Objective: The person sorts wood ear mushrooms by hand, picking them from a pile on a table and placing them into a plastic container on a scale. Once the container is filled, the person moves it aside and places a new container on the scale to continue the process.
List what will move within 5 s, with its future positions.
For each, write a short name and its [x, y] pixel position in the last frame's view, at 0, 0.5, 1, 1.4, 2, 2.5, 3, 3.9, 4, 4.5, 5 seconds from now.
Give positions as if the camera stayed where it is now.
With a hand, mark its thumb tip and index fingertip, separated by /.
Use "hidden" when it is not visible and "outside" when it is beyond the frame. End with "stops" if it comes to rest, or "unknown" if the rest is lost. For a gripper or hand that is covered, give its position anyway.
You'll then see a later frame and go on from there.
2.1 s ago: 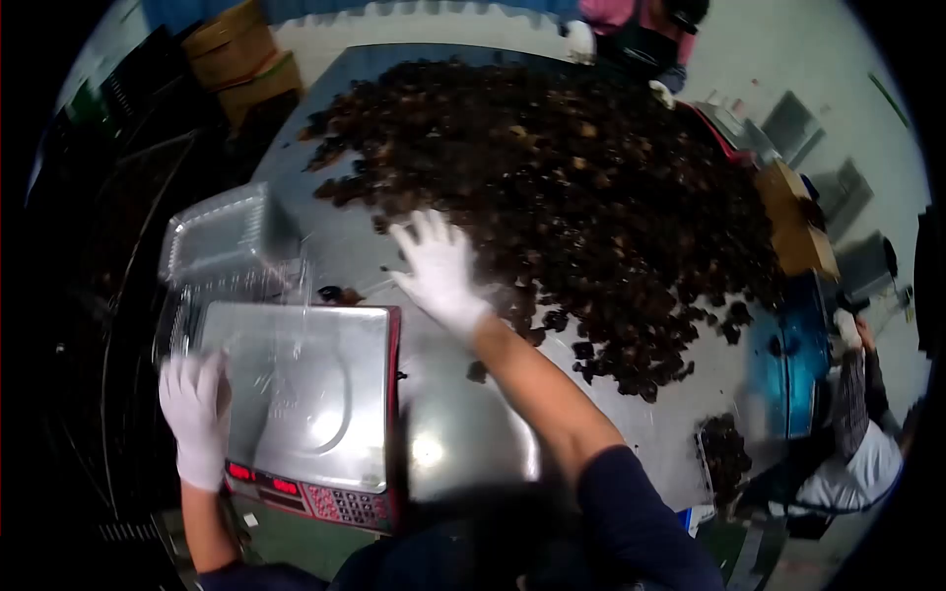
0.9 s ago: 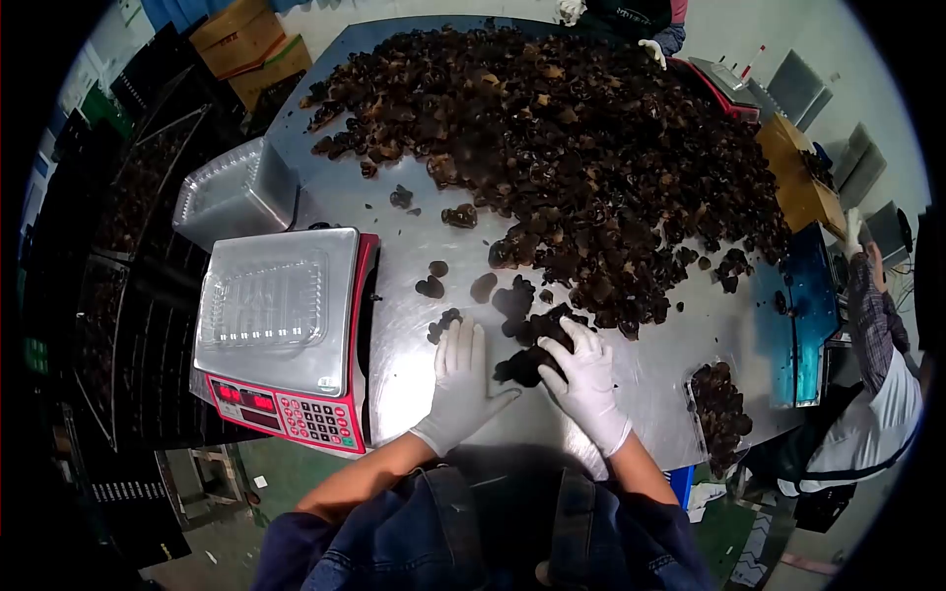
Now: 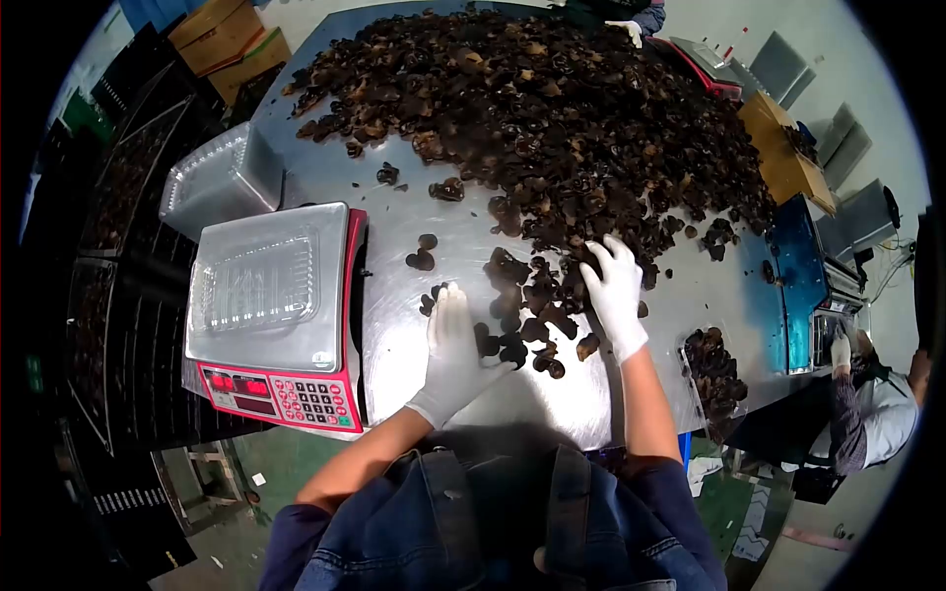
large handful of wood ear mushrooms: [532, 318] [541, 327] [535, 322] [528, 324] [528, 334] [538, 335] [517, 323] [532, 330] [533, 329] [551, 300] [245, 267]
left hand: [507, 362]/[460, 292] [522, 369]/[517, 308] [520, 273]/[521, 243] [472, 304]/[473, 297] [466, 337]/[468, 323] [497, 383]/[499, 347] [483, 310]/[467, 271] [511, 365]/[538, 285] [519, 356]/[538, 294] [520, 310]/[533, 284] [233, 285]/[223, 257]
right hand: [588, 267]/[595, 245] [566, 343]/[584, 309] [563, 274]/[573, 257] [593, 346]/[600, 321] [601, 371]/[606, 357] [595, 357]/[613, 332] [534, 289]/[538, 258] [530, 365]/[554, 295] [535, 358]/[547, 303] [546, 320]/[547, 284] [249, 283]/[239, 250]

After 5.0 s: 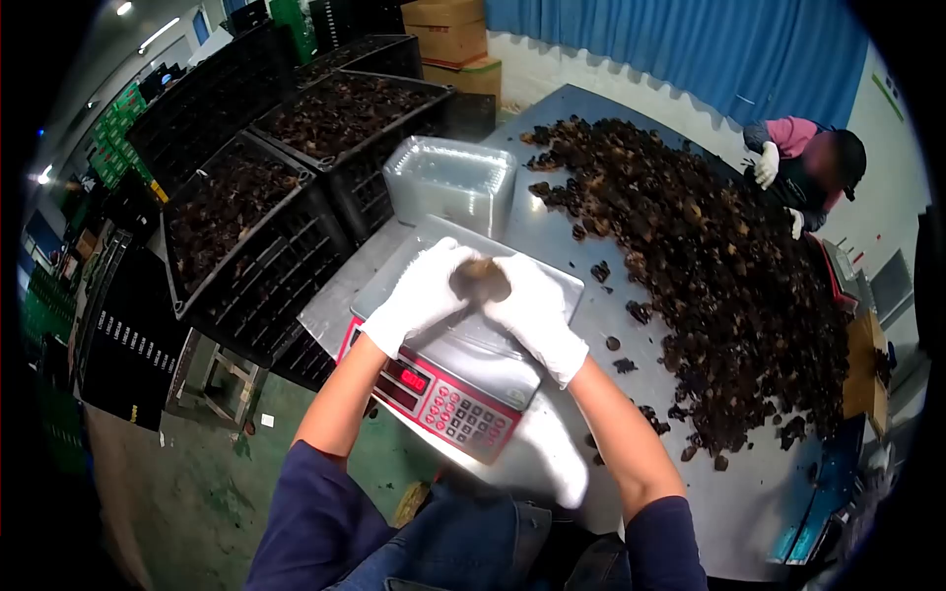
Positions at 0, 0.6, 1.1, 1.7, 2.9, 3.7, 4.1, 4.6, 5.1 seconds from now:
small handful of wood ear mushrooms: hidden hidden [649, 422] [636, 430] [644, 378] [466, 274] hidden hidden hidden
left hand: [475, 293]/[479, 263] [462, 333]/[447, 248] [620, 458]/[649, 394] [621, 366]/[623, 362] [624, 384]/[628, 366] [458, 288]/[461, 248] [443, 262]/[443, 237] [568, 376]/[577, 350] [619, 449]/[636, 444]
right hand: [487, 299]/[492, 267] [614, 327]/[630, 294] [652, 441]/[675, 415] [695, 428]/[700, 422] [639, 388]/[640, 363] [478, 304]/[473, 290] [550, 310]/[549, 302] [669, 555]/[669, 547] [675, 501]/[682, 493]

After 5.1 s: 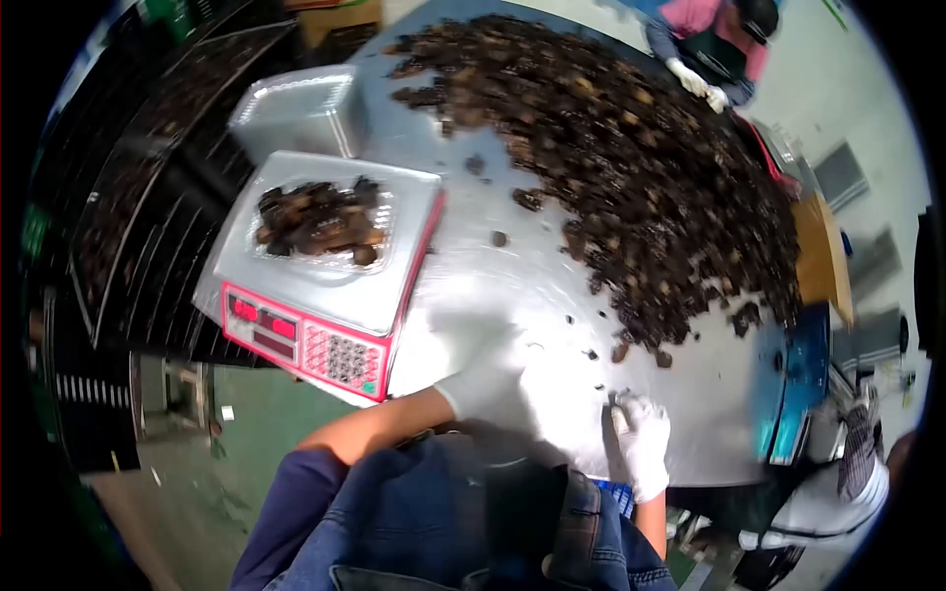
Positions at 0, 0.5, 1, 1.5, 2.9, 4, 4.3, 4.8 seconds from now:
left hand: [530, 361]/[548, 353] [567, 322]/[575, 318] [567, 304]/[572, 300] [601, 377]/[618, 367] [583, 292]/[578, 288] [601, 295]/[598, 294] [584, 287]/[578, 284] [584, 289]/[588, 273]
right hand: [615, 412]/[621, 402] [642, 345]/[647, 334] [630, 493]/[634, 487] [645, 372]/[655, 357] [653, 376]/[654, 373] [637, 307]/[634, 300] [649, 334]/[653, 335] [649, 365]/[666, 344]

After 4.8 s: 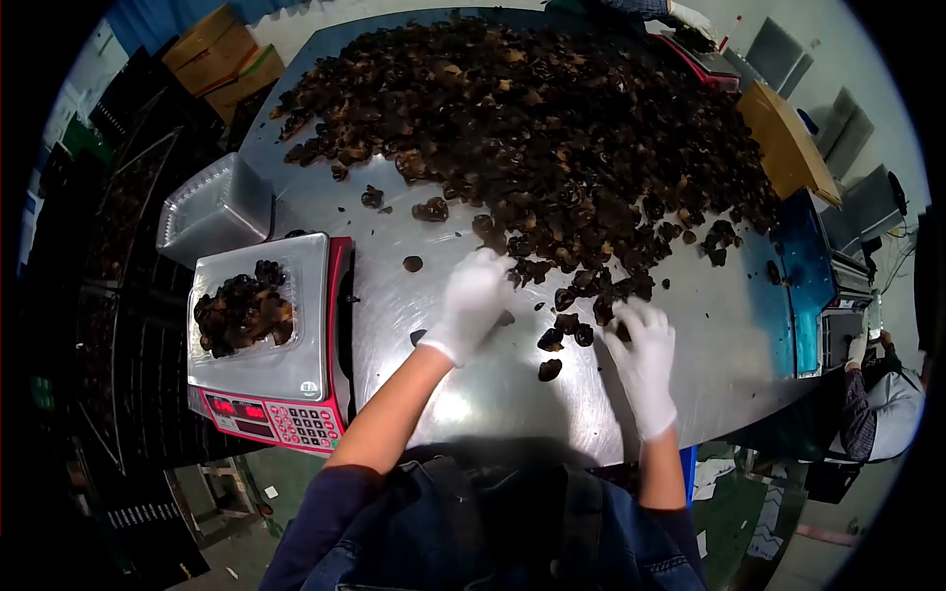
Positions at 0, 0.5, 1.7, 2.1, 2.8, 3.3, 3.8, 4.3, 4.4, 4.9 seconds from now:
small handful of wood ear mushrooms: [565, 329] [565, 329] [565, 329] [578, 335] [546, 365] [531, 366] [474, 319] [476, 325] [446, 330] [193, 328]
left hand: [507, 284]/[507, 265] [517, 264]/[512, 253] [572, 403]/[565, 392] [571, 321]/[566, 307] [436, 310]/[438, 286] [471, 313]/[464, 279] [474, 291]/[470, 278] [492, 278]/[496, 272] [460, 281]/[461, 275] [250, 315]/[225, 279]
right hand: [606, 339]/[617, 310] [612, 315]/[618, 295] [610, 327]/[623, 291] [590, 339]/[598, 329] [553, 391]/[565, 340] [552, 364]/[549, 355] [493, 337]/[507, 304] [521, 318]/[519, 307] [513, 314]/[509, 303] [252, 318]/[239, 287]

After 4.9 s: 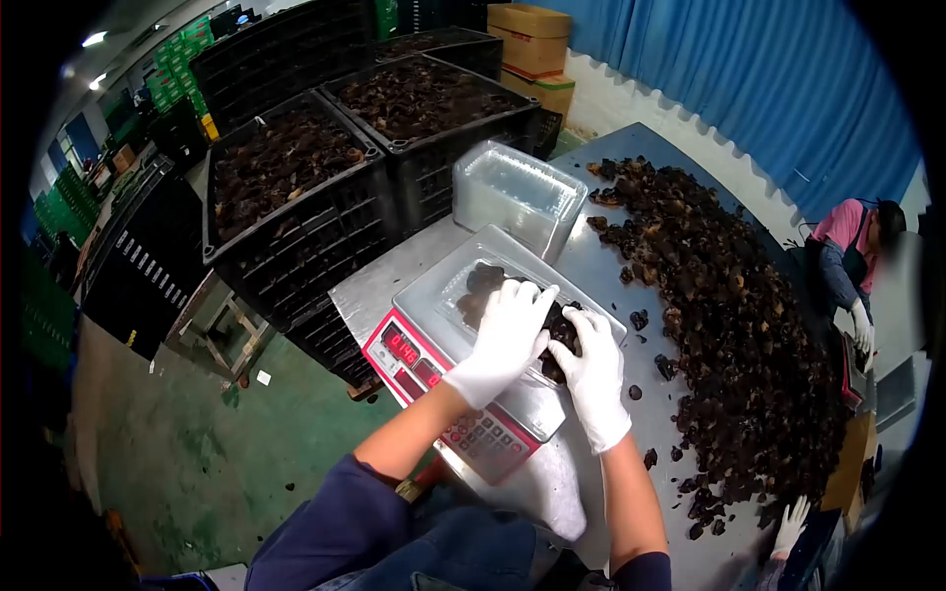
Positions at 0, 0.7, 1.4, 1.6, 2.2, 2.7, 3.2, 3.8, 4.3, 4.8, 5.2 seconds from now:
few dark wood ear mushroom pieces: hidden hidden hidden hidden hidden hidden [697, 487] [706, 504] [709, 488] [510, 280] [481, 269]
dark wood ear mushroom piece: hidden hidden hidden hidden hidden hidden hidden [732, 541] [716, 545] [687, 485] [583, 331]
left hand: [541, 333]/[552, 289] [394, 236]/[392, 214] [397, 260]/[398, 238] [407, 262]/[408, 241] [413, 256]/[411, 236] [511, 303]/[517, 272] [656, 466]/[667, 457] [691, 510]/[711, 494] [696, 510]/[705, 503] [527, 289]/[532, 273] [495, 282]/[486, 252]
right hand: [558, 344]/[570, 314] [600, 361]/[610, 341] [537, 321]/[549, 307] [561, 307]/[566, 303] [647, 587]/[647, 577] [640, 480]/[644, 472] [699, 551]/[712, 545] [727, 541]/[737, 533] [711, 543]/[718, 539] [678, 491]/[685, 484] [571, 341]/[583, 316]

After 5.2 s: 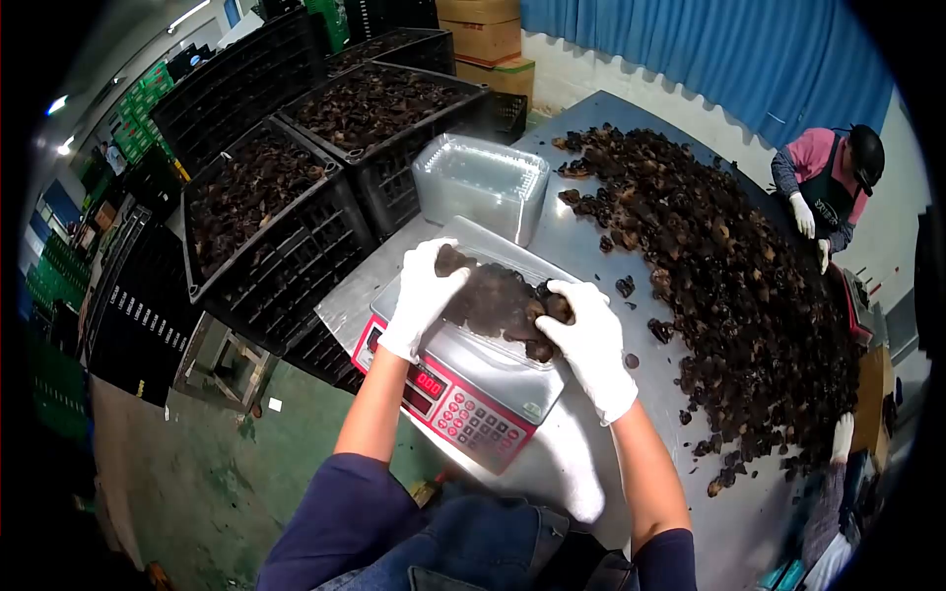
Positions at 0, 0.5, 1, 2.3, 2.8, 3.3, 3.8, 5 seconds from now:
clear plastic container: [500, 304] [496, 304] [520, 317] [733, 586] [751, 574] stops
clear plastic container: hidden hidden hidden [492, 169] [488, 165] [501, 172] [510, 300] [509, 318]
left hand: [464, 272]/[451, 244] [405, 237]/[418, 225] [448, 258]/[457, 253] [498, 192]/[501, 182] [479, 184]/[486, 180] [499, 169]/[507, 165] [505, 350]/[532, 331] [687, 454]/[700, 427]
right hand: [546, 319]/[555, 291] [598, 324]/[600, 304] [605, 314]/[595, 307] outside [645, 452]/[686, 431] [685, 590]/[705, 581] [606, 369]/[625, 344] [690, 564]/[705, 548]

